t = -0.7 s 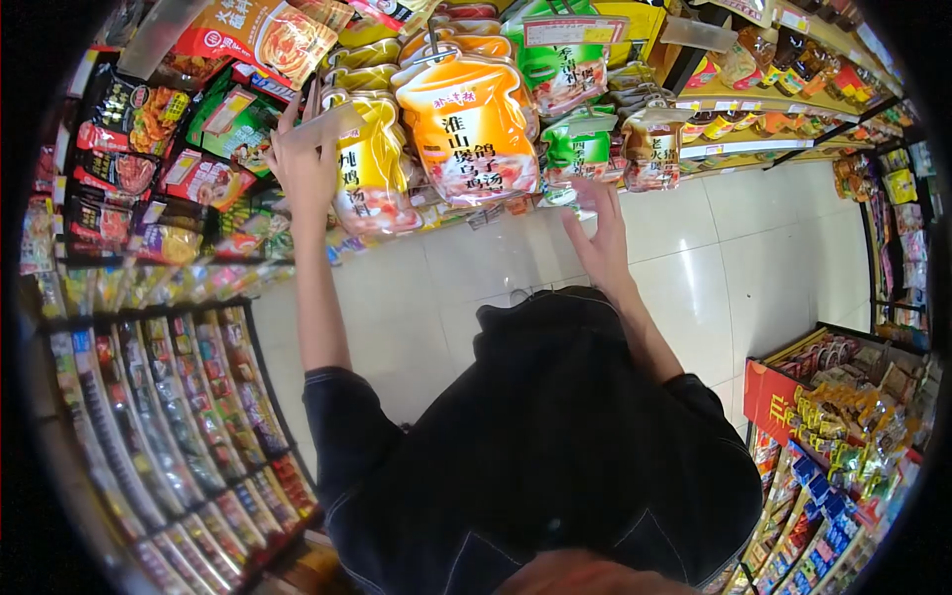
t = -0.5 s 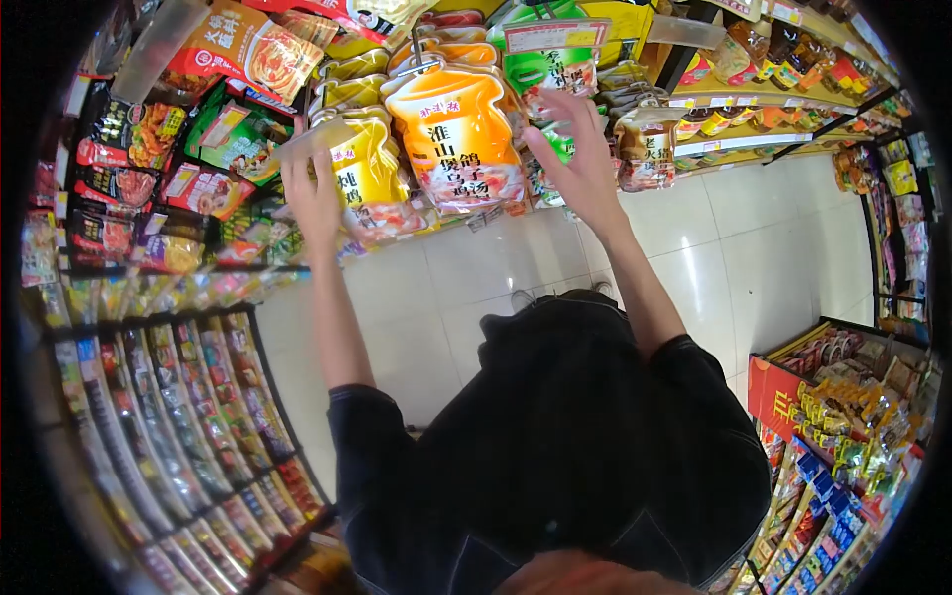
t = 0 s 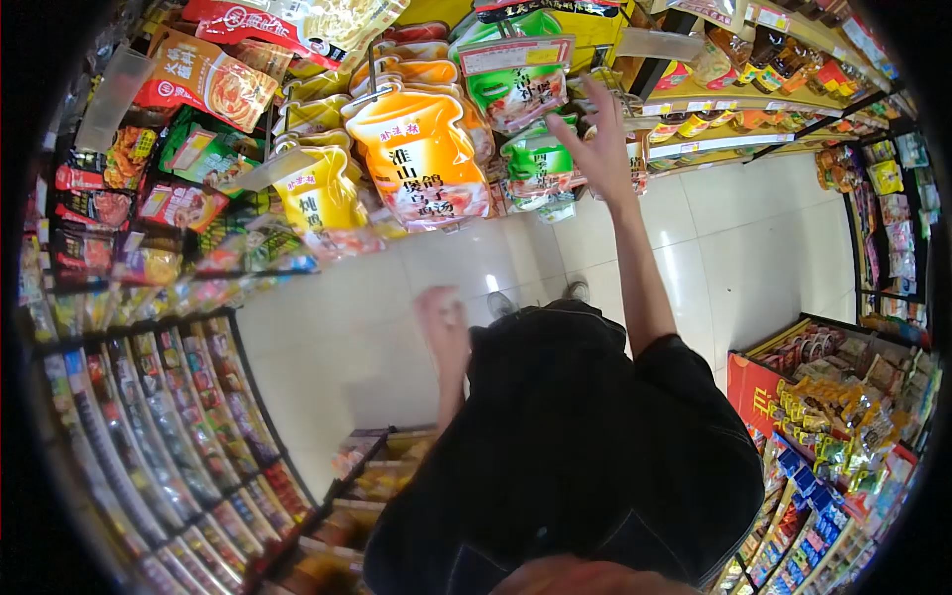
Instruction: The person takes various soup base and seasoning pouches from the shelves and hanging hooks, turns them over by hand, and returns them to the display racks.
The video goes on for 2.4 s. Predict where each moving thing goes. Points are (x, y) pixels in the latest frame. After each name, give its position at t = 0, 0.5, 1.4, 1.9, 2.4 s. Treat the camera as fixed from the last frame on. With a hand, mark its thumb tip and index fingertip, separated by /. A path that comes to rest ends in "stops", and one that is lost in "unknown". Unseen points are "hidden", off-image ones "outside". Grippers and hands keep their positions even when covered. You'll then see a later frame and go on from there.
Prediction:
green soup mix pouch: (515, 77) (528, 75) (572, 125) (591, 172) (607, 99)
left hand: (456, 308)/(452, 291) (478, 304)/(480, 291) (485, 254)/(490, 246) (488, 240)/(494, 233) outside
right hand: (551, 122)/(585, 83) (553, 92)/(558, 76) (611, 131)/(606, 82) (624, 193)/(628, 147) (641, 134)/(653, 73)

